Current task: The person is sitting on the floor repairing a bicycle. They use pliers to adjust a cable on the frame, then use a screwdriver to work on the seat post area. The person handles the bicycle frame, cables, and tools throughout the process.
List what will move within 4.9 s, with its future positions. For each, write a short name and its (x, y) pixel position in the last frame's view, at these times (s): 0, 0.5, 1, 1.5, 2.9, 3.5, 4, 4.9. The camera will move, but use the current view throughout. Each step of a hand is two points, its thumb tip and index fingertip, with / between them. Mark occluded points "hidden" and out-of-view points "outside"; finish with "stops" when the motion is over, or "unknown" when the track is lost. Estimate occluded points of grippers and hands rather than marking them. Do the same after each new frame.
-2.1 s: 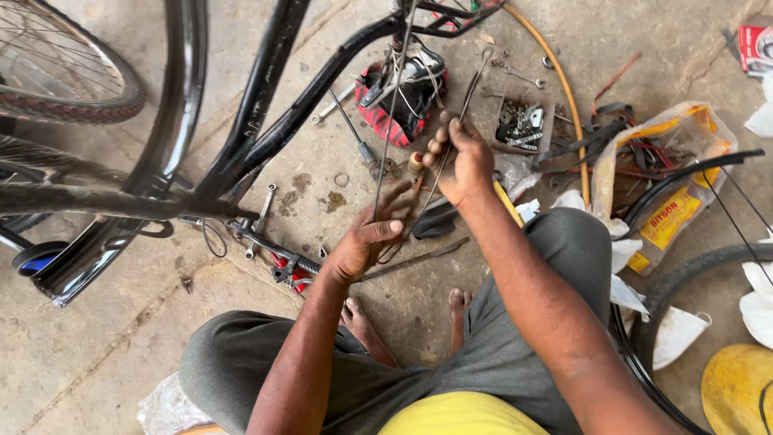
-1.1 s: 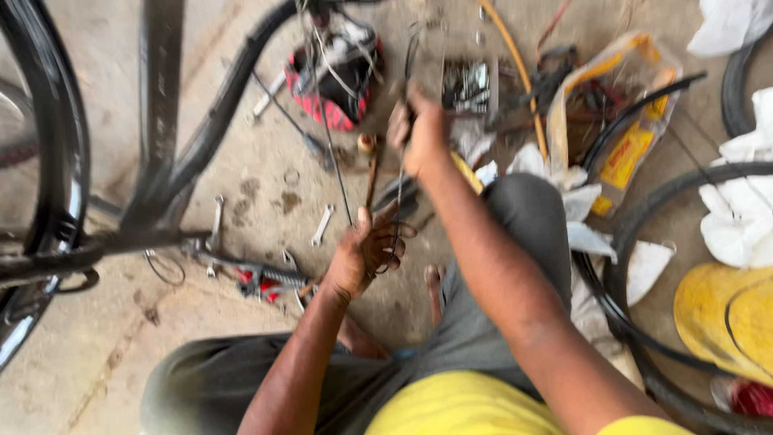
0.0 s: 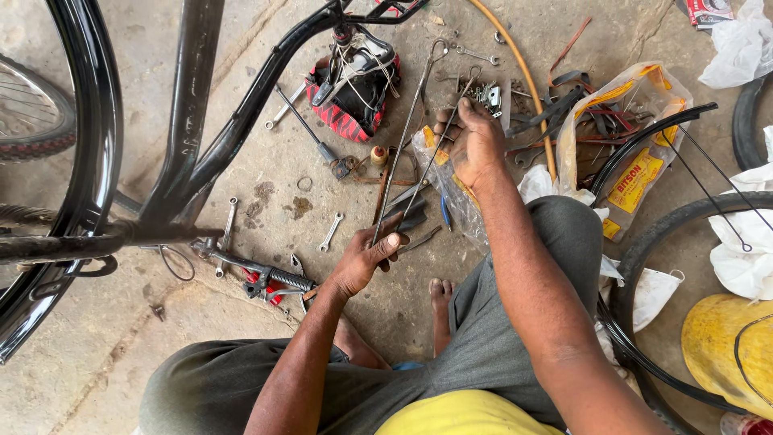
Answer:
silver U-shaped wire mudguard stay: (413, 151) (405, 142) (410, 177) (432, 170) (463, 186) (463, 186) hidden hidden
curved black mudguard: (608, 169) (608, 169) (608, 169) (608, 169) (543, 235) (428, 155) (341, 211) (193, 214)
black U-shaped wire mudguard stay: (715, 184) (715, 184) (715, 184) (715, 184) outside (411, 95) (371, 174) (195, 155)
black and white printed plastic packet: hidden hidden hidden hidden (489, 226) (425, 196) (421, 275) (421, 275)
translucent white plastic wrap: (543, 185) (543, 185) (543, 185) (543, 185) (560, 206) (462, 185) (410, 233) (340, 237)
left hand: (398, 237)/(400, 217) (399, 225)/(370, 208) (397, 228)/(362, 199) (406, 236)/(376, 208) (409, 159)/(394, 133) (295, 89)/(279, 84) (280, 167)/(255, 144) (237, 197)/(179, 165)
right hand: (463, 101)/(454, 101) (476, 96)/(432, 95) (481, 88)/(446, 115) (481, 93)/(454, 112) (517, 237)/(532, 230) (484, 165)/(478, 129) (416, 220)/(414, 203) (317, 265)/(309, 261)

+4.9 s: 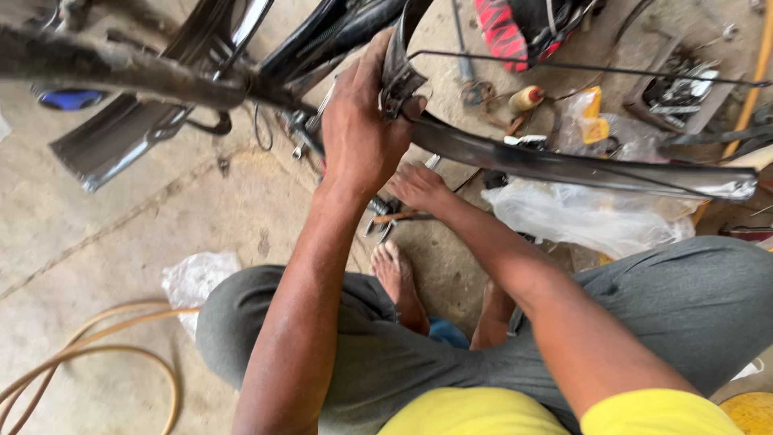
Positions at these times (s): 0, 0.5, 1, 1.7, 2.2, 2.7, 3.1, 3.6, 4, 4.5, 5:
curved black mudguard: (495, 155) (550, 169) (559, 169) (604, 170) (616, 174) (603, 166) (592, 164) (573, 172) (573, 180) (592, 211) (563, 208)
black U-shaped wire mudguard stay: (580, 69) (645, 80) (654, 135) (667, 214) (652, 208) (650, 242) (667, 235) (640, 242) (641, 253) (630, 242) (604, 272)
metal pliers: (382, 225) (510, 222) (567, 256) (513, 147) (500, 139) (506, 145) (498, 142) (496, 157) (491, 152) (526, 224) (482, 295)
brown strap: (405, 215) (469, 250) (464, 263) stops
left hand: (416, 101)/(384, 29) (415, 103)/(398, 26) (387, 98)/(384, 76) (427, 117)/(430, 68) (424, 116)/(439, 73) (437, 127)/(446, 85) (433, 124)/(449, 85) (431, 130)/(432, 83) (432, 132)/(440, 83) (440, 129)/(430, 88) (458, 133)/(462, 104)
right hand: (400, 190)/(394, 182) (508, 226)/(502, 207) (532, 247)/(532, 246) (513, 184)/(490, 132) (484, 165)/(468, 122) (498, 181)/(475, 149) (483, 180)/(468, 140) (489, 188)/(463, 160) (492, 187)/(476, 134) (495, 238)/(495, 220) (506, 251)/(498, 222)

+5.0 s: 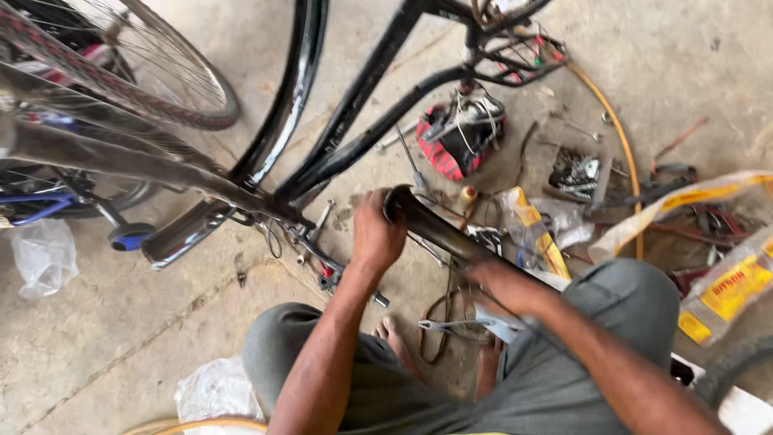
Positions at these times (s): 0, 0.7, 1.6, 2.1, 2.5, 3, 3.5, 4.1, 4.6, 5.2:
curved black mudguard: (465, 248) (409, 216) stops
black U-shaped wire mudguard stay: (483, 272) (499, 277) (487, 278) (474, 272) (485, 296) (502, 285) (483, 300) (484, 293) (487, 296) (487, 299)
left hand: (396, 216)/(395, 198) (411, 205)/(401, 201) (421, 209)/(408, 202) (415, 211)/(407, 201) (412, 211)/(410, 201) stops
right hand: (458, 306)/(451, 286) (416, 209)/(409, 215) (420, 213)/(417, 208) (423, 215)/(419, 214) (422, 220)/(418, 219) (427, 216)/(414, 210) (420, 218)/(408, 218) (409, 225)/(403, 218) stops

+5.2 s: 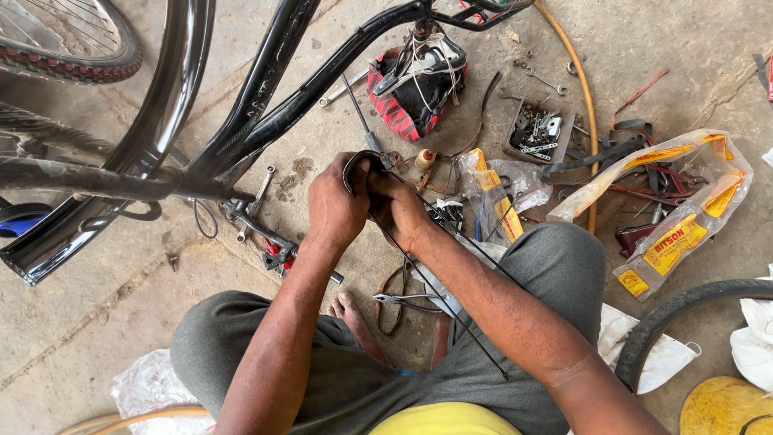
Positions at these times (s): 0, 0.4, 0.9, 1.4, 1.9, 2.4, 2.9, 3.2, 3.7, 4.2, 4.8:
silver U-shaped wire mudguard stay: hidden hidden hidden hidden hidden hidden hidden (665, 114) (511, 178) (490, 178) (459, 162)
curved black mudguard: (364, 172) (364, 170) (364, 170) (429, 222) (461, 243) (451, 220) (464, 244) (464, 261) (469, 271) (465, 270) (459, 265)
black U-shaped wire mudguard stay: (453, 263) (453, 261) (457, 263) (517, 212) (669, 129) (633, 113) stops
black and white printed plastic packet: (447, 215) (447, 215) (447, 215) (447, 215) (447, 215) (437, 209) (558, 140) (603, 173) (523, 236) stops
left hand: (366, 162)/(360, 161) (365, 162)/(361, 161) (368, 161)/(362, 158) (360, 156)/(357, 152) (360, 155)/(357, 149) (372, 164)/(369, 154) (375, 178)/(377, 164) (366, 171)/(359, 166) (351, 173)/(342, 176) (340, 170)/(327, 179) (344, 167)/(339, 175)
right hand: (373, 181)/(365, 170) (370, 187)/(363, 173) (373, 176)/(365, 172) (479, 145)/(442, 166) (583, 110)/(586, 117) (436, 183)/(439, 187) (703, 68)/(706, 60) outside/(770, 76) (596, 174)/(563, 178) (529, 157)/(515, 167) (520, 141)/(506, 152)

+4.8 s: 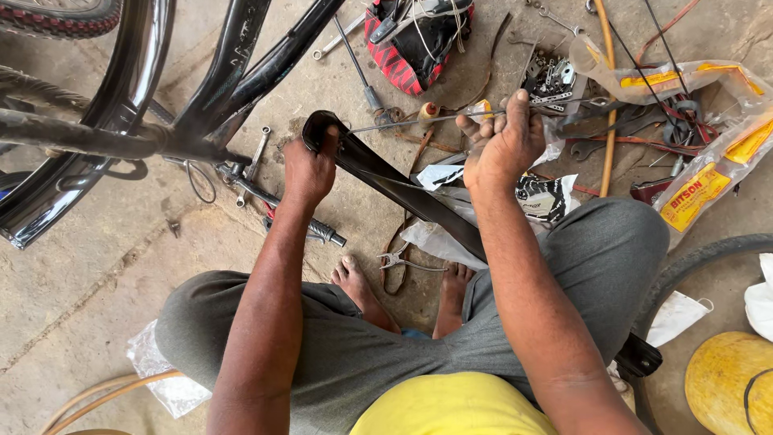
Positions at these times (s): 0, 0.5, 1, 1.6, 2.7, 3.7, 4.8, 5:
silver U-shaped wire mudguard stay: (459, 118) (460, 123) (461, 127) (467, 127) (485, 156) (484, 162) (479, 142) (486, 117)
curved black mudguard: (459, 230) (460, 230) (460, 232) (462, 235) (469, 240) (465, 238) (469, 234) (475, 232)
black and white printed plastic packet: (525, 196) (525, 196) (525, 196) (525, 196) (463, 191) (442, 198) (437, 191) (434, 187)
left hand: (336, 128)/(331, 137) (340, 126)/(338, 136) (342, 124)/(340, 130) (359, 145)/(342, 152) (362, 136)/(351, 138) (356, 143)/(351, 160) (345, 134)/(335, 147) (345, 140)/(337, 143)
right hand: (526, 92)/(510, 106) (533, 97)/(517, 109) (534, 100)/(516, 113) (512, 101)/(498, 118) (517, 143)/(511, 158) (517, 144)/(487, 159) (474, 122)/(465, 145) (471, 98)/(464, 127)

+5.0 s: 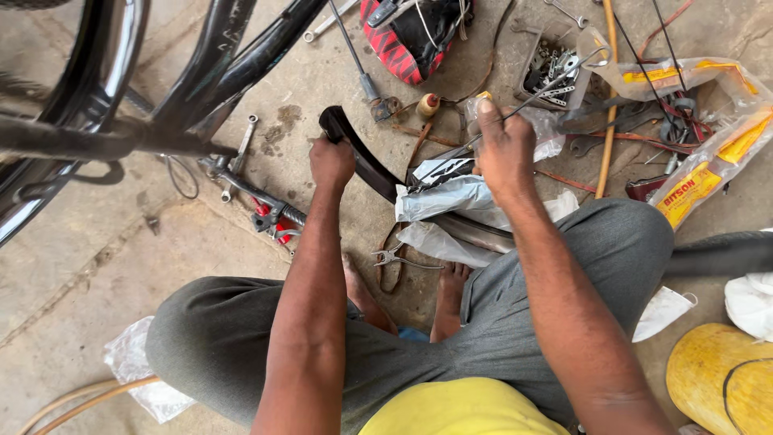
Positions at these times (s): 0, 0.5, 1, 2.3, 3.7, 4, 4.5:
silver U-shaped wire mudguard stay: (501, 121) (527, 123) (520, 112) (472, 138) (275, 31) (261, 2) (212, 65)
curved black mudguard: (477, 232) (519, 222) (536, 215) (545, 218) stops
metal pliers: (397, 256) (397, 256) (397, 256) (389, 248) (411, 183) (376, 186) (392, 264)
black and white printed plastic packet: (441, 191) (457, 191) stops
left hand: (343, 135)/(335, 137) (352, 149)/(349, 156) (365, 143)/(348, 161) (385, 193)/(371, 111) (353, 134)/(343, 53) (378, 127)/(298, 49) (341, 184)/(319, 34)
right hand: (487, 100)/(477, 130) (525, 99)/(511, 127) (511, 95)/(494, 122) (374, 214)/(369, 199) (379, 161)/(392, 153) (369, 182)/(377, 171) (391, 232)/(376, 221)

